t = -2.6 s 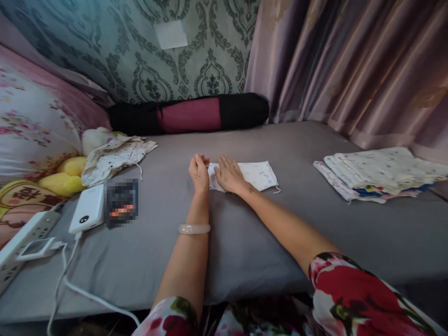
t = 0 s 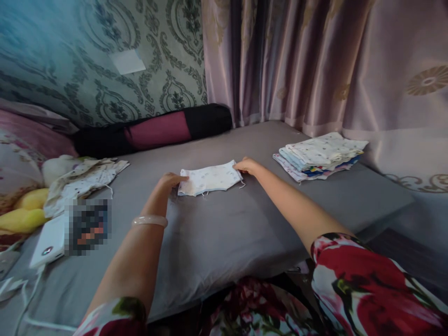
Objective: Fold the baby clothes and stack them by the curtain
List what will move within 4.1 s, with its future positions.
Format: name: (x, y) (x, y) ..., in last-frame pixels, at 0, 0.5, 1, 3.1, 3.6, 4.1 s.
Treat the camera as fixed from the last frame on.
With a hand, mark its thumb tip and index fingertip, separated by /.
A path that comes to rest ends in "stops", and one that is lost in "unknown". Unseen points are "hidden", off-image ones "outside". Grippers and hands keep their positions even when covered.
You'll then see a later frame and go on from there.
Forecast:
folded white baby garment: (209, 178) (220, 165) (299, 139) (321, 148) (290, 147) (290, 147)
left hand: (190, 182)/(181, 181) (198, 160)/(191, 163) (277, 136)/(270, 142) (323, 154)/(307, 147) (254, 168)/(245, 162) (196, 182)/(188, 177)
right hand: (234, 170)/(236, 170) (248, 159)/(249, 158) (315, 122)/(320, 124) (329, 136)/(328, 139) unknown

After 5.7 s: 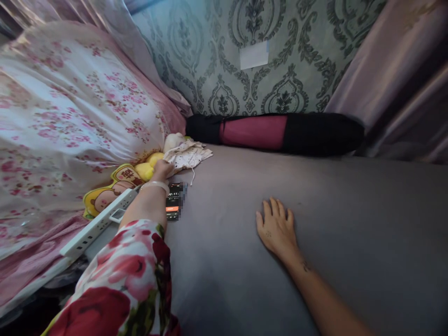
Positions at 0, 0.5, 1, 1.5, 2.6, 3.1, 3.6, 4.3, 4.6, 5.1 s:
white baby shirt with hippo print: (186, 156) (192, 150) (272, 161) (329, 176) (328, 244) (319, 249) (326, 232) (332, 201) (336, 236) (291, 244)
left hand: (177, 162)/(172, 164) (196, 127)/(193, 129) (275, 113)/(272, 106) (350, 132)/(360, 118) (288, 179)/(283, 184) (279, 183)/(274, 183) (283, 142)/(276, 143) (281, 142)/(278, 140) (262, 147)/(260, 143) (265, 194)/(264, 196)
right hand: (259, 213)/(264, 202) (260, 214)/(264, 202) (293, 195)/(286, 191) (308, 188)/(313, 190) (378, 199)/(366, 198) (383, 204)/(367, 206) outside outside/(426, 156) outside (327, 206)/(323, 207)

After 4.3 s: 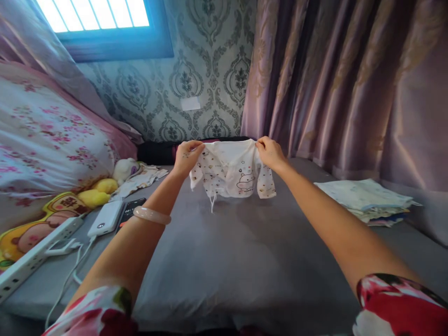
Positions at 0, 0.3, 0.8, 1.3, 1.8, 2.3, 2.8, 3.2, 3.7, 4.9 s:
white baby shirt with hippo print: (231, 169) (224, 173) (231, 213) (231, 219) (228, 200) (228, 196) (228, 192) (228, 194) (229, 194) (227, 190)
left hand: (204, 146)/(205, 147) (191, 144)/(191, 144) (212, 187)/(212, 189) (216, 187)/(216, 189) (216, 175)/(214, 176) (215, 174)/(209, 178) (193, 184)/(188, 187) (185, 181)/(183, 181) (182, 183)/(182, 179) (205, 211)/(202, 205)
right hand: (257, 143)/(255, 146) (257, 141)/(256, 145) (246, 184)/(246, 187) (241, 187)/(242, 189) (239, 176)/(239, 177) (242, 169)/(244, 176) (261, 187)/(263, 187) (273, 183)/(274, 181) (271, 181)/(267, 179) (255, 208)/(255, 200)

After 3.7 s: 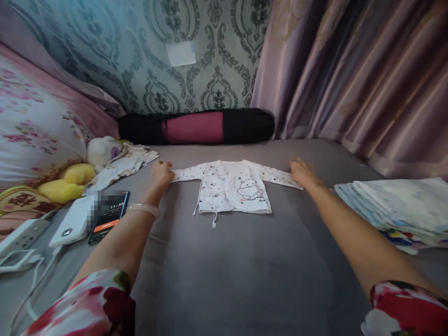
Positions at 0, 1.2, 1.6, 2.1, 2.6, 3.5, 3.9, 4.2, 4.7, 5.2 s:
left hand: (174, 171)/(175, 166) (202, 214)/(198, 203) (208, 202)/(201, 199) (197, 210)/(201, 206) (216, 196)/(223, 192) (230, 203)/(229, 204) (233, 203)/(235, 207) (214, 196)/(217, 196) (201, 196)/(199, 188) (208, 200)/(213, 188)
right hand: (288, 172)/(282, 169) (268, 212)/(268, 200) (265, 207)/(267, 200) (270, 209)/(265, 200) (233, 199)/(231, 199) (228, 189)/(229, 190) (229, 189)/(227, 192) (229, 193)/(229, 198) (227, 173)/(229, 170) unknown

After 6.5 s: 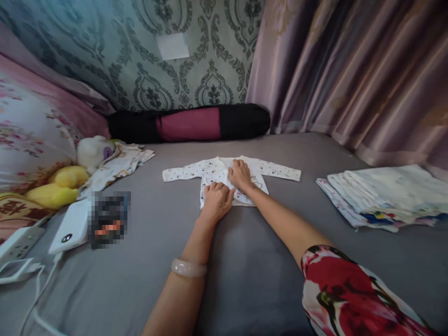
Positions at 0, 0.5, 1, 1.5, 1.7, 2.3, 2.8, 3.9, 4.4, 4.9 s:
left hand: (234, 191)/(231, 195) (235, 198)/(235, 189) (234, 201)/(235, 190) (246, 196)/(242, 185) (246, 199)/(237, 184) (245, 196)/(235, 184) (220, 191)/(213, 182) (188, 187)/(191, 188) stops
right hand: (231, 170)/(233, 164) (243, 176)/(245, 167) (251, 208)/(246, 193) (251, 197)/(252, 206) (240, 171)/(240, 167) (236, 163)/(241, 157) (209, 169)/(212, 161) (200, 183)/(203, 180) (198, 180)/(199, 178) (196, 171)/(196, 172)

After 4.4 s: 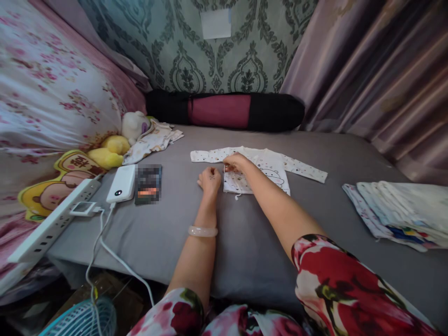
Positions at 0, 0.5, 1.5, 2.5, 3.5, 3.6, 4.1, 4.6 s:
left hand: (215, 170)/(218, 171) (215, 171)/(217, 170) (226, 176)/(223, 178) (226, 175)/(227, 171) (255, 183)/(252, 173) (256, 186)/(253, 175) (262, 178)/(259, 173) (265, 182)/(265, 173)
right hand: (223, 165)/(222, 164) (223, 156)/(223, 157) (250, 157)/(249, 154) (247, 158)/(244, 153) (259, 182)/(257, 172) (258, 184)/(256, 173) (268, 179)/(271, 168) (268, 180)/(271, 172)

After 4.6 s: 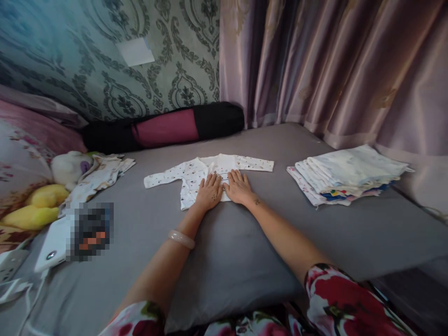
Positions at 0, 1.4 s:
left hand: (222, 186)/(221, 177) (233, 165)/(235, 160)

